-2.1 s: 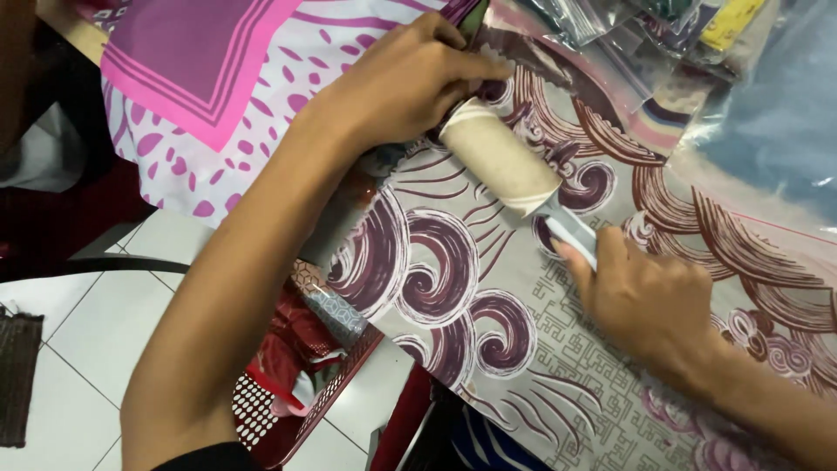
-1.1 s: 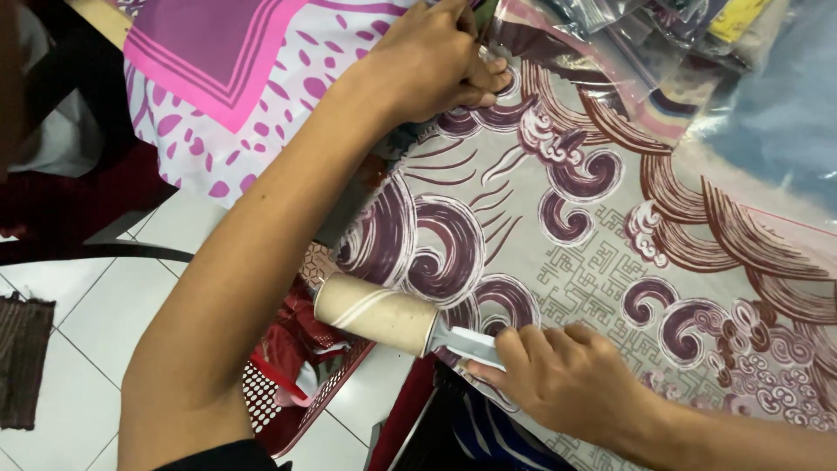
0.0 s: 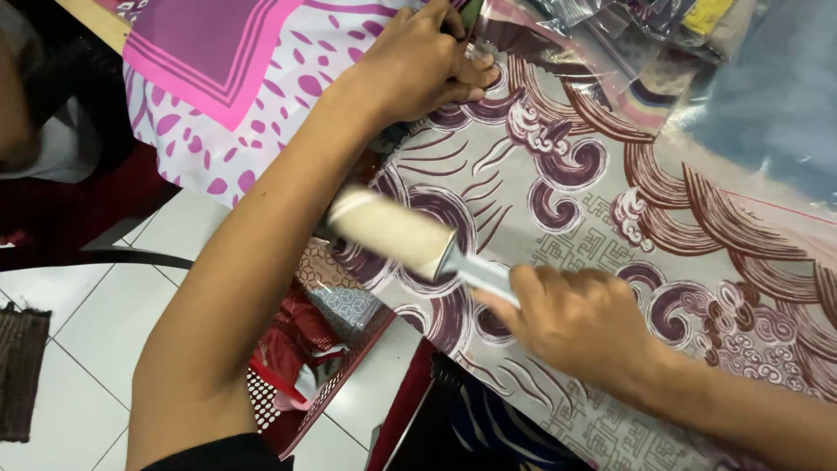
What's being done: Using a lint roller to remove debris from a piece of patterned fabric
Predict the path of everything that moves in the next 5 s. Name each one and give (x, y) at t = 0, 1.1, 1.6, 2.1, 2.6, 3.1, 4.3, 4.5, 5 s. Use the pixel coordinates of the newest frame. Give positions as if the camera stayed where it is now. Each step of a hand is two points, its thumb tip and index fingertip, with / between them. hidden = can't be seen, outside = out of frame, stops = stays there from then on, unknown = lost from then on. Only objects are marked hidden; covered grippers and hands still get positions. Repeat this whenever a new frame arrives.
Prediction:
lint roller with gray-white handle: (421, 249) (457, 257) (549, 147) (525, 185) (521, 201) (586, 127) (528, 176) (519, 182) (515, 174)
left hand: (483, 95)/(492, 86) (482, 91)/(497, 67) (475, 86)/(500, 52) (473, 77)/(500, 48) (470, 76)/(499, 50) (468, 76)/(499, 48) (465, 243)/(482, 207) (468, 266)/(471, 201) (467, 264)/(469, 198)
right hand: (478, 300)/(527, 298) (534, 292)/(559, 289) (613, 204)/(629, 210) (602, 232)/(627, 237) (604, 261)/(622, 272) (635, 203)/(652, 227) (590, 234)/(615, 240) (586, 230)/(609, 229) (588, 217)/(602, 208)

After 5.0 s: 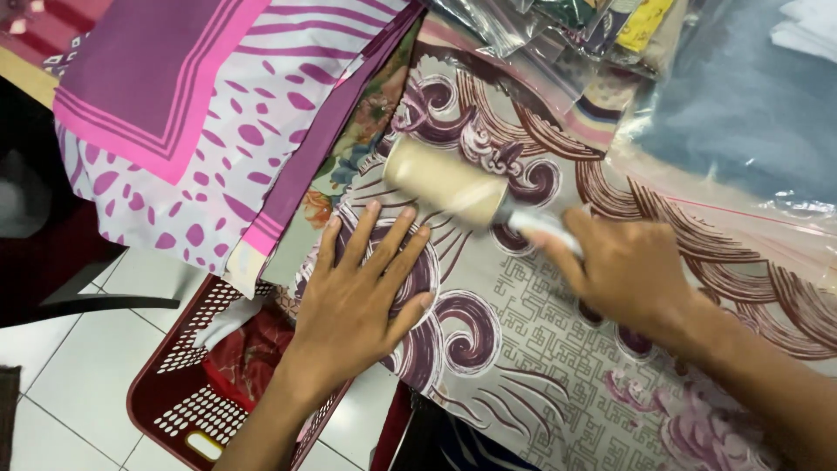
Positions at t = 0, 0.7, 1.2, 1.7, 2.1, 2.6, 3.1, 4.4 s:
lint roller with gray-white handle: (475, 196) (521, 123) (507, 130) (461, 164) (467, 168) (509, 130) (425, 281) (396, 311)
gray fabric with maroon swirl pattern: (628, 340) (628, 340) (628, 340) (628, 340) (628, 340) (628, 340) (628, 340) (697, 376)
left hand: (432, 297)/(426, 230) (430, 294)/(427, 230) (432, 293)/(412, 215) (432, 292)/(413, 216) (403, 311)/(396, 274) (377, 339)/(401, 297) (403, 412)/(400, 353) (315, 322)/(304, 304)
right hand: (549, 236)/(563, 223) (572, 186)/(600, 201) (562, 187)/(586, 200) (522, 209)/(552, 208) (535, 237)/(553, 236) (562, 196)/(589, 206) (506, 316)/(524, 313) (480, 346)/(501, 340)

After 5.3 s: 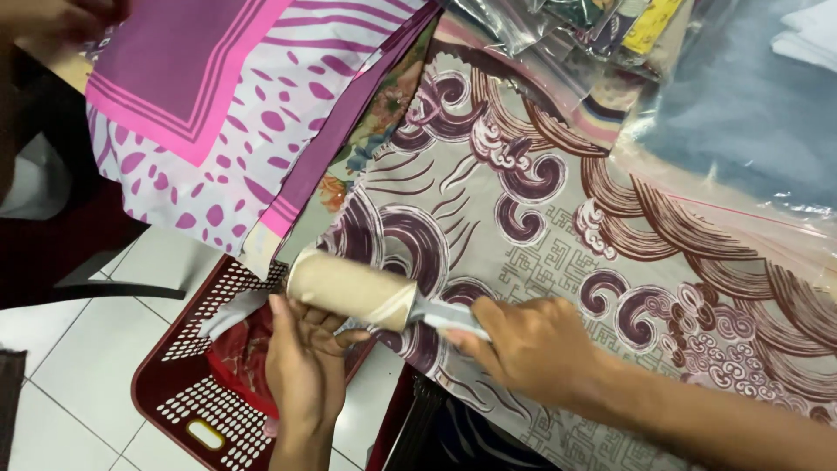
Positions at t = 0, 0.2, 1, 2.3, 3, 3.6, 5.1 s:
lint roller with gray-white handle: (386, 300) (402, 252) (403, 282) (467, 232) (517, 168) (543, 278) (673, 319)
gray fabric with maroon swirl pattern: (654, 327) (655, 327) (655, 329) (628, 363) (624, 330) (615, 388) (615, 388)
left hand: (277, 300)/(315, 281) (307, 295)/(316, 264) (308, 289)/(312, 272) (309, 290)/(305, 286) (305, 291)/(296, 281) (413, 273)/(410, 243) (528, 213)/(509, 125)
right hand: (454, 331)/(485, 330) (461, 299)/(495, 297) (472, 327)/(506, 318) (540, 269)/(560, 269) (579, 216)/(599, 205) (615, 332)/(640, 324) (764, 390)/(755, 380)

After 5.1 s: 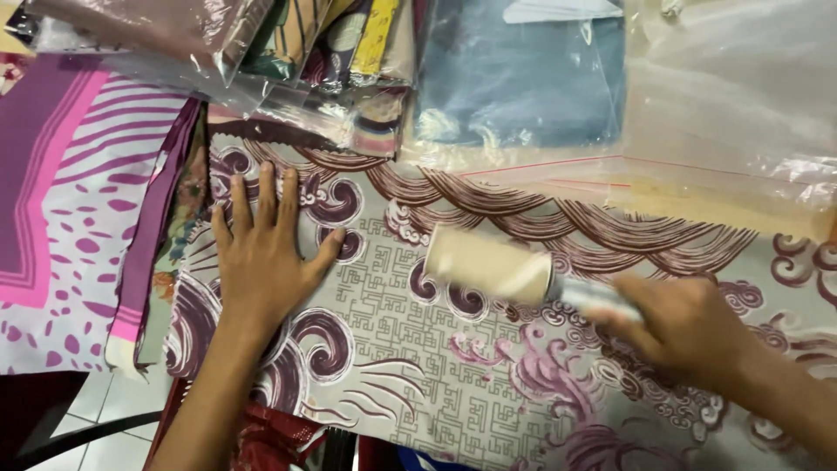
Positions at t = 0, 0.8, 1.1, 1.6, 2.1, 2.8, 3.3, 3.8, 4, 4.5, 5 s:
lint roller with gray-white handle: (521, 276) (593, 330) (599, 276) (609, 279) (737, 163) (739, 154) (738, 154) (738, 158) (744, 155) (764, 166) (764, 166)
left hand: (339, 235)/(291, 169) (362, 237)/(324, 166) (444, 283)/(441, 208) (447, 282)/(435, 200) (398, 230)/(348, 150) (390, 231)/(353, 159) (301, 190)/(240, 149) (340, 236)/(301, 178) (407, 259)/(385, 187) (525, 341)/(538, 264) (533, 335)/(542, 248)
right hand: (604, 312)/(607, 304) (681, 353)/(689, 345) (686, 313)/(681, 299) (703, 314)/(701, 303) (787, 214)/(826, 187) (794, 203)/(825, 166) (789, 206)/(829, 167) (826, 217)/(836, 163) (831, 219)/outside outside outside

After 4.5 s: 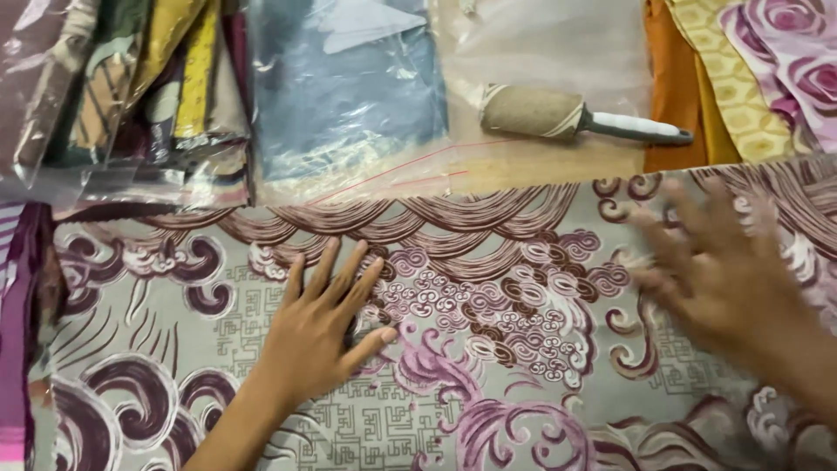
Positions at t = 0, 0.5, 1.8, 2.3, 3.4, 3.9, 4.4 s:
gray fabric with maroon swirl pattern: (523, 340) (523, 340) (592, 340) (604, 329) (576, 310) (569, 301) (583, 295)
left hand: (394, 336)/(382, 261) (405, 327)/(390, 245) outside outside unknown
right hand: (644, 270)/(640, 200) outside outside outside outside outside outside

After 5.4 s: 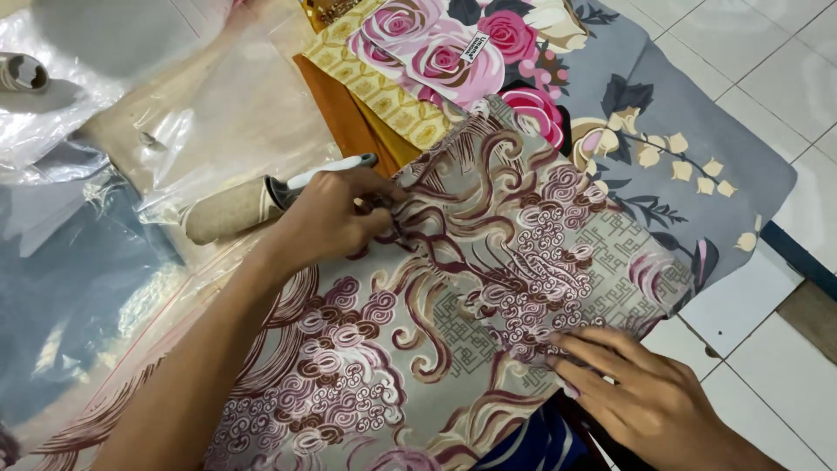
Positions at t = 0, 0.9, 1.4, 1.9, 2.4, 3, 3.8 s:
gray fabric with maroon swirl pattern: (405, 340) (408, 339) (408, 332) (416, 331) (418, 329) (388, 343) (388, 343)
left hand: (390, 213)/(401, 201) (402, 189)/(402, 181) (408, 198)/(396, 174) (388, 183)/(393, 170) (385, 190)/(394, 180) (513, 365)/(529, 306) (496, 429)/(530, 341)
right hand: (572, 390)/(557, 367) (562, 402)/(533, 376) (603, 386)/(601, 357) (616, 350)/(597, 333) (608, 356)/(587, 337) (592, 331)/(571, 282) (457, 260)/(419, 223)

